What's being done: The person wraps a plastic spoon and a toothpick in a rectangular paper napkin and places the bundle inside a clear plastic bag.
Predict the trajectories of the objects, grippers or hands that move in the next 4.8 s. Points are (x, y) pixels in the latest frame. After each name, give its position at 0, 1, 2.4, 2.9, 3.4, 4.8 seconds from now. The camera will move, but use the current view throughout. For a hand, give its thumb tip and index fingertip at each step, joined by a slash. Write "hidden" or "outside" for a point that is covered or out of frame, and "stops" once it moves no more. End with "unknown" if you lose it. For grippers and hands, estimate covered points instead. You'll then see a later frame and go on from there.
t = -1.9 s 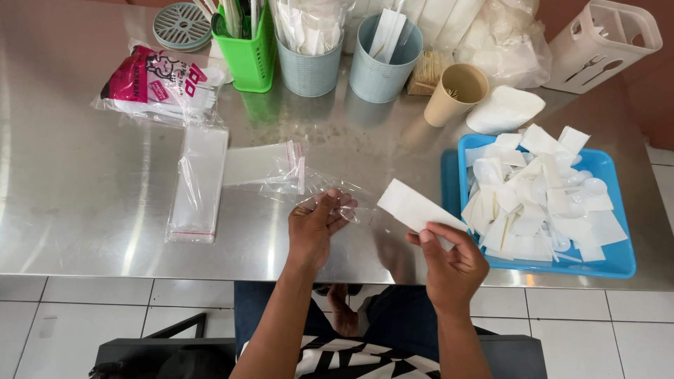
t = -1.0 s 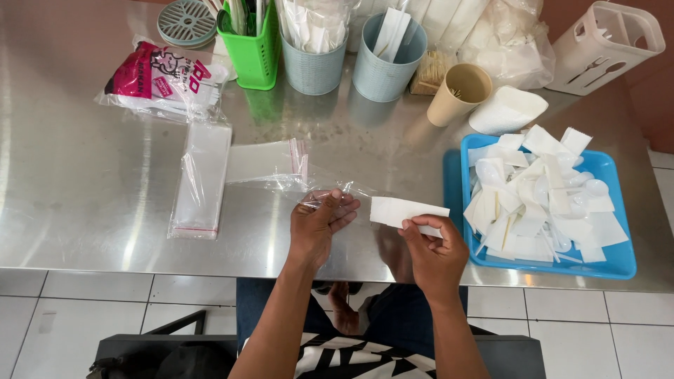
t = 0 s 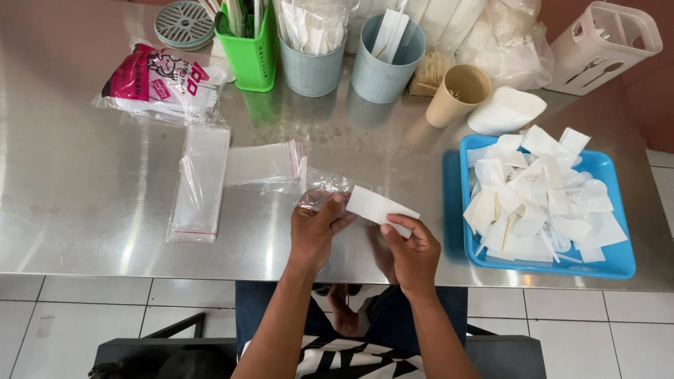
clear plastic bag: (321, 196) (338, 209) (342, 211) (345, 215) (340, 210) (343, 209)
folded white paper napkin: (382, 211) (375, 222) (357, 215) (355, 211) (344, 205) (339, 200)
white plastic spoon: (493, 182) (493, 182) (493, 182) (493, 182) (493, 182) (524, 186)
left hand: (339, 194)/(336, 194) (326, 197)/(330, 184) (321, 196)/(326, 183) (330, 200)/(333, 185) (345, 207)/(342, 189) (340, 202)/(338, 188)
right hand: (386, 227)/(392, 217) (378, 222)/(382, 214) (381, 227)/(383, 215) (380, 222)/(381, 215) (372, 220)/(378, 225) (516, 188)/(528, 190)

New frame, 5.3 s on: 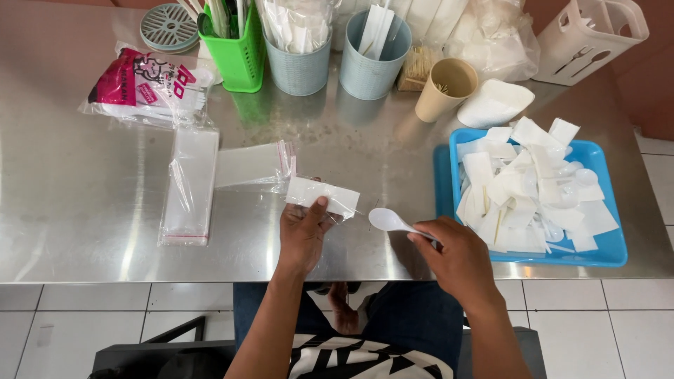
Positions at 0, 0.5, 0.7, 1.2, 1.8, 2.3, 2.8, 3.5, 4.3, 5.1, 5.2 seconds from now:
clear plastic bag: (324, 203) (323, 202) (319, 200) (319, 200) (330, 202) (366, 239) (354, 226) (350, 226) (353, 224) stops
folded white paper napkin: (322, 197) (322, 197) (317, 196) (313, 195) (327, 196) (368, 236) (351, 233) stops
white plastic spoon: (402, 225) (366, 214) (365, 214) (364, 205) (373, 202) (396, 199) (365, 201) (348, 234) stops
wooden toothpick: (484, 198) (484, 198) (484, 198) (484, 198) (484, 198) (484, 198) (484, 198) (484, 198) (484, 198) (487, 194) (494, 186)
left hand: (324, 195)/(323, 188) (337, 199)/(332, 186) (334, 202)/(329, 188) (326, 201)/(322, 193) (332, 194)/(328, 198) (341, 219)/(362, 200) (369, 222)/(372, 222) (361, 215)/(368, 212) (364, 223)/(371, 217) (361, 223)/(368, 211) (360, 224)/(368, 217)
right hand: (413, 236)/(414, 231) (370, 220)/(370, 212) (372, 223)/(384, 196) (393, 211)/(394, 202) (395, 200)/(401, 203) (406, 179)/(408, 168) (372, 177)/(376, 153) (352, 209)/(353, 183) (376, 195)/(381, 173) (493, 189)/(498, 174) (508, 173)/(515, 161)

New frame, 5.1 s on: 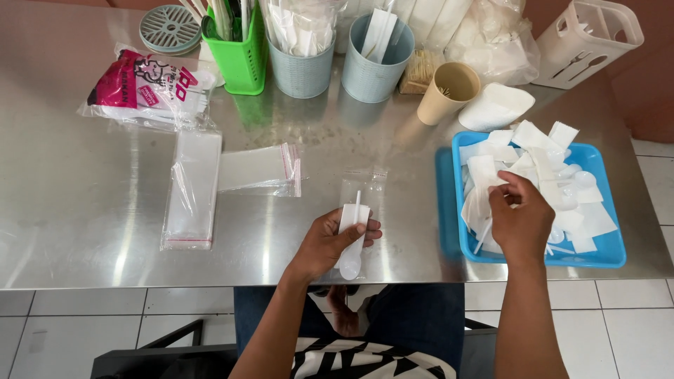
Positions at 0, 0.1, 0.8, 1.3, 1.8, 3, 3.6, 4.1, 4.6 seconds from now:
clear plastic bag: (357, 223) (358, 224) (356, 228) (356, 227) (356, 228) (359, 236) (374, 236) (375, 240) (374, 243)
folded white paper napkin: (352, 234) (353, 234) (353, 236) (354, 234) (354, 234) (358, 236) (372, 242) (372, 241) (372, 248)
white plastic spoon: (354, 235) (355, 235) (355, 237) (354, 236) (355, 236) (360, 237) (374, 243) stops
wooden toothpick: (491, 196) (498, 188) (368, 173) (362, 191) (360, 205) (363, 223) (371, 224) (373, 225) (373, 235)
left hand: (366, 225)/(372, 214) (365, 226)/(372, 219) (371, 227)/(375, 218) (371, 226)/(374, 224) (368, 225)/(372, 224) (356, 213)/(365, 209) (358, 195)/(365, 186) (351, 195)/(357, 189) (357, 196)/(358, 192)
right hand: (496, 191)/(500, 176) (511, 175)/(518, 163) (373, 153)/(378, 147) (360, 170)/(362, 166) (358, 179)/(359, 182) (375, 193)/(373, 185) (383, 196)/(379, 182) (386, 192)/(381, 187) (378, 194)/(375, 188)

